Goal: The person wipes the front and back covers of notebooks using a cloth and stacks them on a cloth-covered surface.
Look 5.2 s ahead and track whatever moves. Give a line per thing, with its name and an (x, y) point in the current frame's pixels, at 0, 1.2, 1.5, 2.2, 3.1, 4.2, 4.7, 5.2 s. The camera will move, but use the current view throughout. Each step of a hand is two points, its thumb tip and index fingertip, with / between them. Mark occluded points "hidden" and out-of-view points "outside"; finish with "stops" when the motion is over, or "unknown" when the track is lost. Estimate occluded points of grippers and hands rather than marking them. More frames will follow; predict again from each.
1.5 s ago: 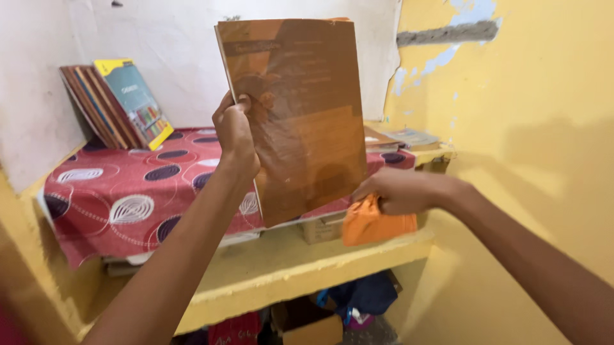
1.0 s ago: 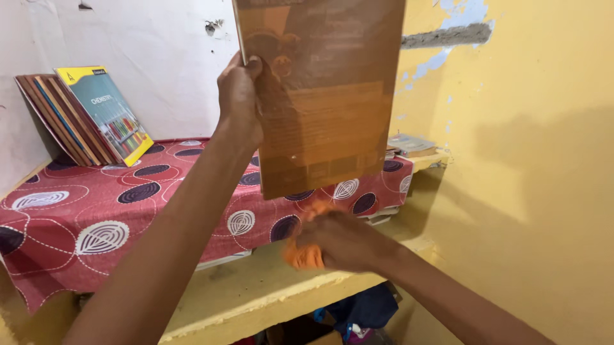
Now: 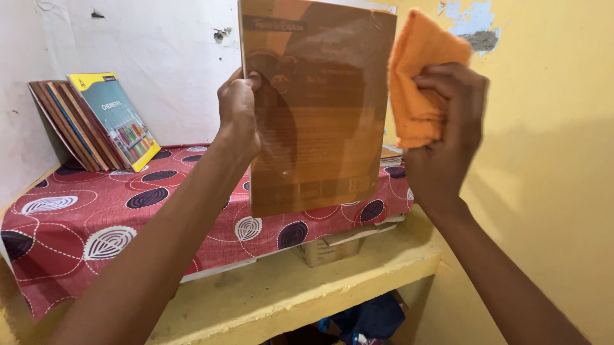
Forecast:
brown-covered notebook with white label: (318, 107) (327, 149) (324, 156) (302, 127) (311, 169) (282, 163) (269, 142) (221, 131)
orange cloth: (422, 81) (369, 251) (376, 260) (378, 202) (287, 158) (331, 124) (262, 218) (280, 225)
left hand: (254, 78)/(269, 63) (258, 107)/(269, 102) (263, 113)/(262, 102) (337, 150)/(306, 140) (263, 157)/(269, 147) (234, 145)/(234, 138) (221, 121)/(223, 116) (171, 115)/(170, 112)
right hand: (401, 122)/(406, 100) (406, 194)/(382, 188) (384, 213)/(374, 200) (377, 236)/(367, 205) (298, 173)/(281, 161) (357, 133)/(326, 137) (295, 235)/(249, 235) (309, 232)/(270, 235)

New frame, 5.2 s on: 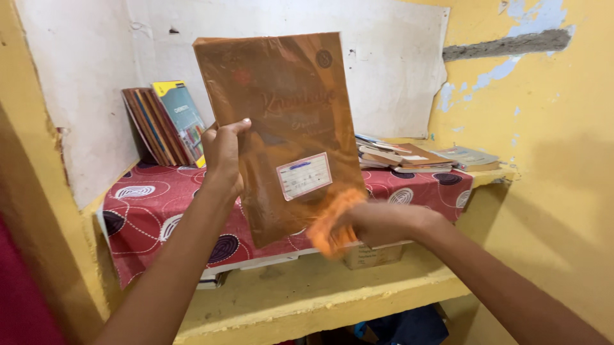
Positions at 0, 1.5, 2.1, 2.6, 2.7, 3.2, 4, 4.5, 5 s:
brown-covered notebook with white label: (285, 136) (343, 173) (315, 179) (311, 170) (305, 169) (307, 169) (346, 123) (351, 94) (302, 91)
orange cloth: (334, 222) (378, 174) (307, 254) (316, 246) (338, 231) (350, 249) (385, 104) (369, 139) (349, 143)
left hand: (246, 122)/(245, 120) (284, 176)/(267, 165) (273, 159)/(282, 160) (263, 153)/(269, 143) (258, 152)/(267, 144) (254, 154)/(260, 141) (310, 107)/(312, 99) (314, 75)/(317, 69) (270, 73)/(270, 70)
right hand: (361, 230)/(325, 231) (356, 185)/(363, 163) (284, 218)/(286, 212) (339, 234)/(308, 223) (351, 217)/(319, 208) (369, 222)/(333, 222) (412, 120)/(406, 97) (406, 135)/(398, 121) (376, 136)/(373, 123)

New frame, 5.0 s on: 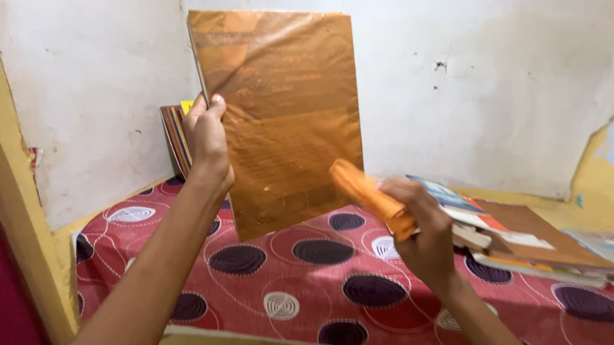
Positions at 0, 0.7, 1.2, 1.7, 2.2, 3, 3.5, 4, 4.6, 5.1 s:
brown-covered notebook with white label: (283, 120) (236, 121) (245, 139) (282, 138) (276, 129) (234, 140) stops
orange cloth: (372, 198) (310, 227) (318, 224) (318, 224) (318, 224) hidden hidden hidden hidden hidden
left hand: (221, 94)/(229, 88) (185, 105)/(192, 101) (245, 137)/(236, 135) (262, 184)/(260, 183) (267, 193)/(272, 187) (229, 183)/(232, 183) (237, 177)/(233, 180) (230, 188)/(224, 185) (232, 186)/(231, 153) (233, 182)/(237, 167)
right hand: (389, 212)/(380, 189) (303, 243)/(303, 212) (252, 197)/(259, 156) (326, 140)/(321, 129) (315, 133)/(311, 124) (279, 162)/(277, 154) (264, 169)/(265, 160) (265, 174)/(263, 165) (266, 171)/(262, 164) (258, 174)/(256, 163)

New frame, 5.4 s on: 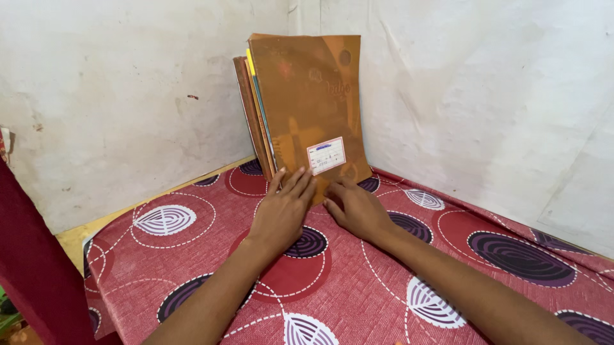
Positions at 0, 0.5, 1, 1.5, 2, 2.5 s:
left hand: (298, 208)/(313, 178) (305, 209)/(306, 193) (310, 214)/(314, 187) (311, 204)/(315, 192) (309, 210)/(314, 190) (315, 214)/(316, 196)
right hand: (326, 203)/(330, 195) (324, 203)/(325, 173) (328, 200)/(344, 173) (331, 199)/(344, 174) (328, 199)/(342, 174) (329, 200)/(340, 178)

